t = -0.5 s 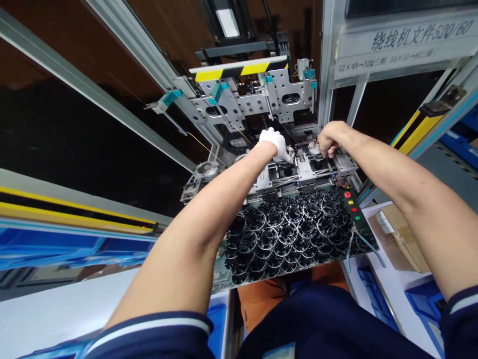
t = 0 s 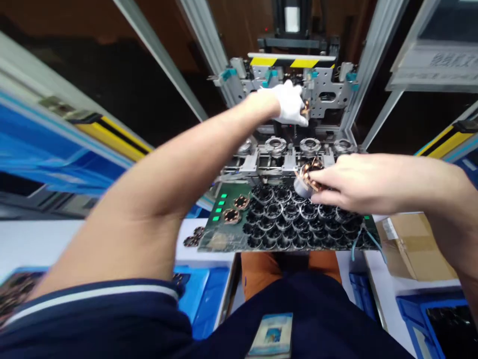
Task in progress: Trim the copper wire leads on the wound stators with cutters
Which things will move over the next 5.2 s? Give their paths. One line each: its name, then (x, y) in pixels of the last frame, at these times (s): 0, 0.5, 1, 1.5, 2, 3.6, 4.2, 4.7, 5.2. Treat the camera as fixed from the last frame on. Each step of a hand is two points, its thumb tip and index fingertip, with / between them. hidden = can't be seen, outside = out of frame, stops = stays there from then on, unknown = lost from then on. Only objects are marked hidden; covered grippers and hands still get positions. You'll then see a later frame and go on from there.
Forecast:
copper-wound stator: (305, 108) (210, 237) (215, 234) stops
copper-wound stator: (308, 179) (226, 237) (229, 235) stops
unwound steel stator core: hidden hidden hidden (239, 151) hidden (236, 139) (242, 147) (239, 145) (239, 145)
unwound steel stator core: hidden hidden (298, 210) (291, 150) (294, 143) (275, 139) (272, 145) (276, 144) (276, 144)
unwound steel stator core: hidden hidden hidden hidden hidden hidden hidden (265, 198) (274, 151)
unwound steel stator core: hidden hidden hidden hidden hidden hidden hidden (283, 197) (318, 146)
left hand: (307, 126)/(296, 108) (233, 237)/(222, 232) (272, 227)/(272, 211) (251, 164)/(242, 138) unknown
right hand: (310, 198)/(322, 202) (222, 244)/(227, 245) (293, 224)/(297, 215) (286, 167)/(286, 147) (290, 151)/(288, 131) (280, 148)/(269, 139) (277, 155)/(268, 135) (273, 195)/(268, 173) (310, 160)/(311, 142)

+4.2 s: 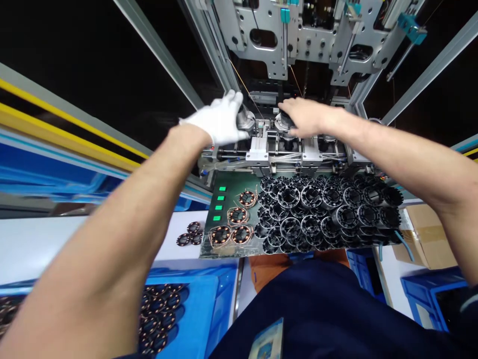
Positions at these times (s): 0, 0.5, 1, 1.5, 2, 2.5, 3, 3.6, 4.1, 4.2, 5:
unwound steel stator core: hidden (289, 195) (309, 133) (314, 141) (319, 122) (325, 139) (442, 193) (420, 190) (357, 99) (344, 98) (330, 116)
unwound steel stator core: hidden (312, 194) (374, 129) (366, 141) (371, 130) (373, 141) (442, 188) (439, 189) (415, 100) (401, 100) (375, 120)
left hand: (252, 132)/(240, 92) (285, 188)/(280, 139) (320, 152)/(309, 118) (321, 153)/(310, 129) (325, 140)/(312, 105) (331, 157)/(321, 124) (388, 224)/(410, 147) (378, 214)/(407, 140) (348, 126)/(351, 83) (336, 122)/(338, 90) (322, 128)/(325, 107)
right hand: (291, 133)/(278, 104) (302, 193)/(289, 161) (360, 149)/(359, 122) (359, 153)/(360, 133) (363, 146)/(363, 121) (365, 152)/(366, 128) (451, 217)/(412, 158) (440, 217)/(418, 161) (399, 118)/(407, 89) (389, 116)/(392, 92) (376, 129)/(370, 111)

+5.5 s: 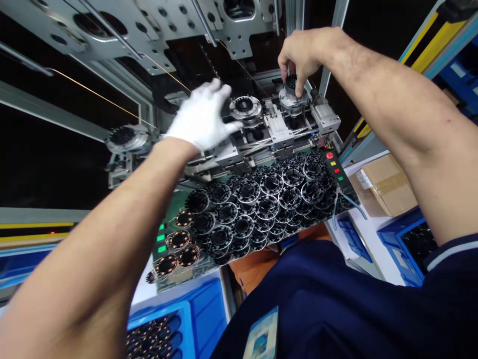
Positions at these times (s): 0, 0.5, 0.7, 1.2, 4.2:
unwound steel stator core: (293, 87) (292, 92) (289, 98) (289, 98) hidden
left hand: (246, 140)/(229, 88) (145, 173)/(126, 124) (160, 174)/(128, 124) (135, 164)/(122, 128) unknown
right hand: (301, 100)/(290, 79) (300, 111)/(282, 88) (304, 122)/(287, 85) (301, 119)/(287, 88) (274, 340)/(281, 314)

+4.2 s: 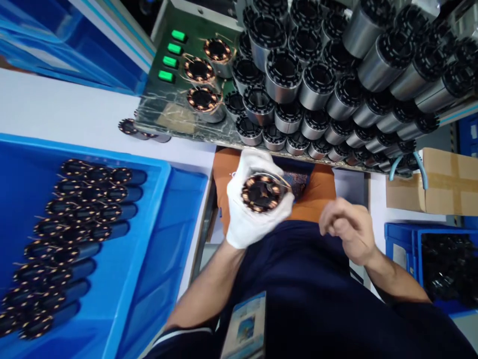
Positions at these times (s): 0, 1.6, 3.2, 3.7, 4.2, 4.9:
copper-wound stator: hidden (286, 216) (310, 228) (313, 220) (310, 227) (135, 195)
right hand: (301, 235)/(305, 221) (299, 197)/(310, 196) (327, 225)/(343, 236) (329, 224)/(353, 227) (324, 230)/(343, 230) (184, 98)/(200, 111)

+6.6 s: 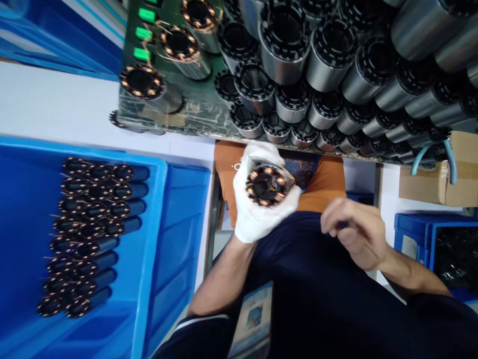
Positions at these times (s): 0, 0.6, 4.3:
copper-wound stator: (267, 185) (291, 193) (318, 221)
left hand: (309, 193)/(281, 170) (311, 193)/(306, 194) (325, 226)/(324, 223)
right hand: (324, 233)/(326, 231) (332, 226)/(344, 237) (331, 223)/(355, 229)

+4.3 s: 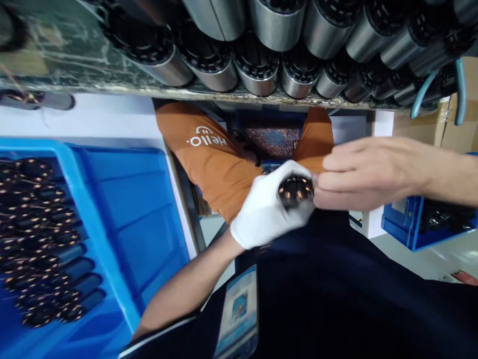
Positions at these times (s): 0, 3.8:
copper-wound stator: (296, 193) (28, 3)
left hand: (308, 198)/(308, 194) (276, 194)/(179, 160)
right hand: (312, 194)/(343, 197) (308, 263)/(295, 222)

